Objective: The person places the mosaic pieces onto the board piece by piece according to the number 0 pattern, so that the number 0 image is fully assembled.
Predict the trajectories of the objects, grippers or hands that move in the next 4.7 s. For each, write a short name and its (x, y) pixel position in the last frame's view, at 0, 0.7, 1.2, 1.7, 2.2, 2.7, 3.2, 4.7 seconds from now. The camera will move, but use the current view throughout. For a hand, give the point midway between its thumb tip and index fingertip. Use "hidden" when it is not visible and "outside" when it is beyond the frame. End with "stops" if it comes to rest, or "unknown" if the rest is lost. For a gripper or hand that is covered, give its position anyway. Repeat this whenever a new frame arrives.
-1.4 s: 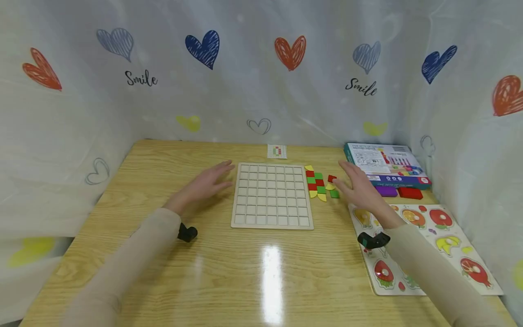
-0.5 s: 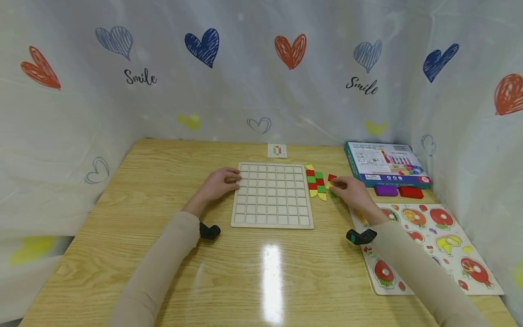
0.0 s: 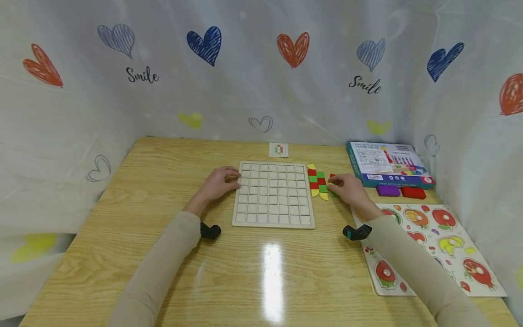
yellow quarter-circle mosaic piece: (329, 184) (333, 183) (333, 182) (322, 170) (292, 171) (283, 173) stops
right hand: (327, 184) (331, 183) (331, 181) (320, 170) (290, 170) (280, 172) (279, 173) (299, 166)

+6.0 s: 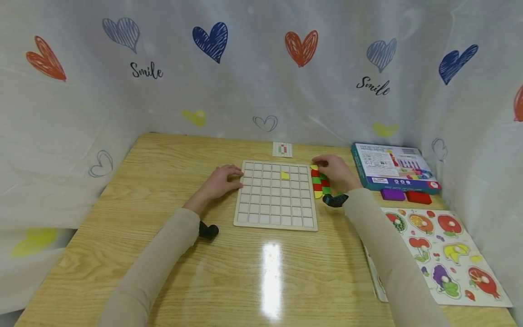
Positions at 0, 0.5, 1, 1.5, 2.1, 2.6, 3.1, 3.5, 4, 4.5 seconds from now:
yellow quarter-circle mosaic piece: (315, 167) (315, 167) (314, 168) (316, 167) (315, 166) (293, 163) (269, 173) stops
right hand: (314, 164) (314, 166) (313, 167) (317, 167) (315, 166) (292, 162) (267, 173) (265, 174) stops

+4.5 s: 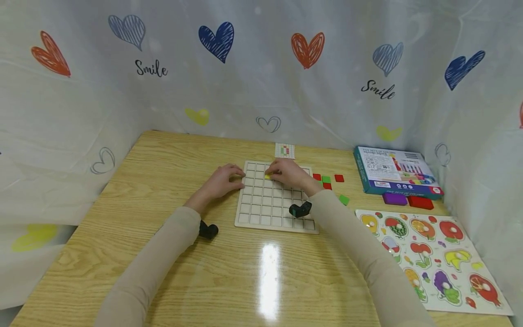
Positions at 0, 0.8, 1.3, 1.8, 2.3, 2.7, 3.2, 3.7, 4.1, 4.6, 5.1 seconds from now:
red square mosaic piece: (339, 178) (339, 178) (339, 178) (339, 178) (339, 178) (339, 176) (339, 178) (339, 176) (339, 177) (329, 166) (301, 170)
right hand: (265, 176) (277, 164) (320, 168) (346, 176) (342, 174) (337, 174) (335, 177) (336, 177) (335, 177) (325, 166) (298, 171)

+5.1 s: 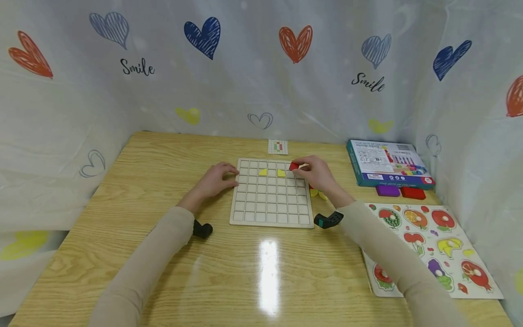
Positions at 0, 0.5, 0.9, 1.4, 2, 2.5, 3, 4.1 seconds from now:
red square mosaic piece: (294, 166) (285, 169) (280, 170) (274, 172) stops
right hand: (291, 167) (282, 170) (278, 170) (272, 171) (270, 172) (269, 172) (273, 168) (331, 178)

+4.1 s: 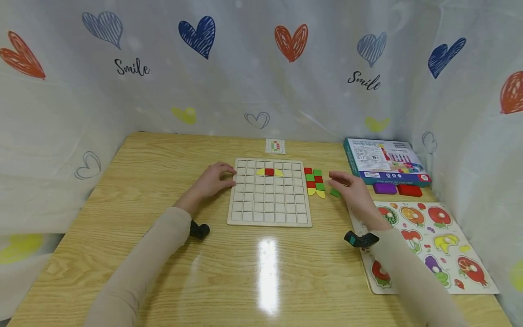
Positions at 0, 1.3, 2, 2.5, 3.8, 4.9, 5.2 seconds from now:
red square mosaic piece: (319, 180) (325, 180) (330, 176) (329, 176) (304, 172) (278, 179) (279, 179)
right hand: (328, 177) (326, 177) (328, 177) (328, 176) (303, 172) (278, 177) (279, 177)

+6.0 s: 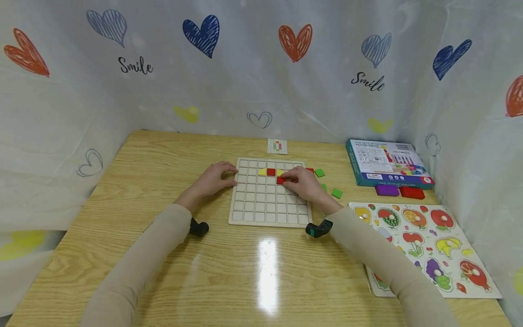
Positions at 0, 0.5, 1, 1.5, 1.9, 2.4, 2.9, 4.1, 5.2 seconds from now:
red square mosaic piece: (312, 185) (312, 185) (312, 185) (312, 185) (312, 185) (312, 185) (313, 185) (312, 190) (317, 196)
right hand: (280, 180) (279, 181) (279, 180) (287, 176) (317, 168) (309, 185) (317, 185) (312, 189) (314, 197)

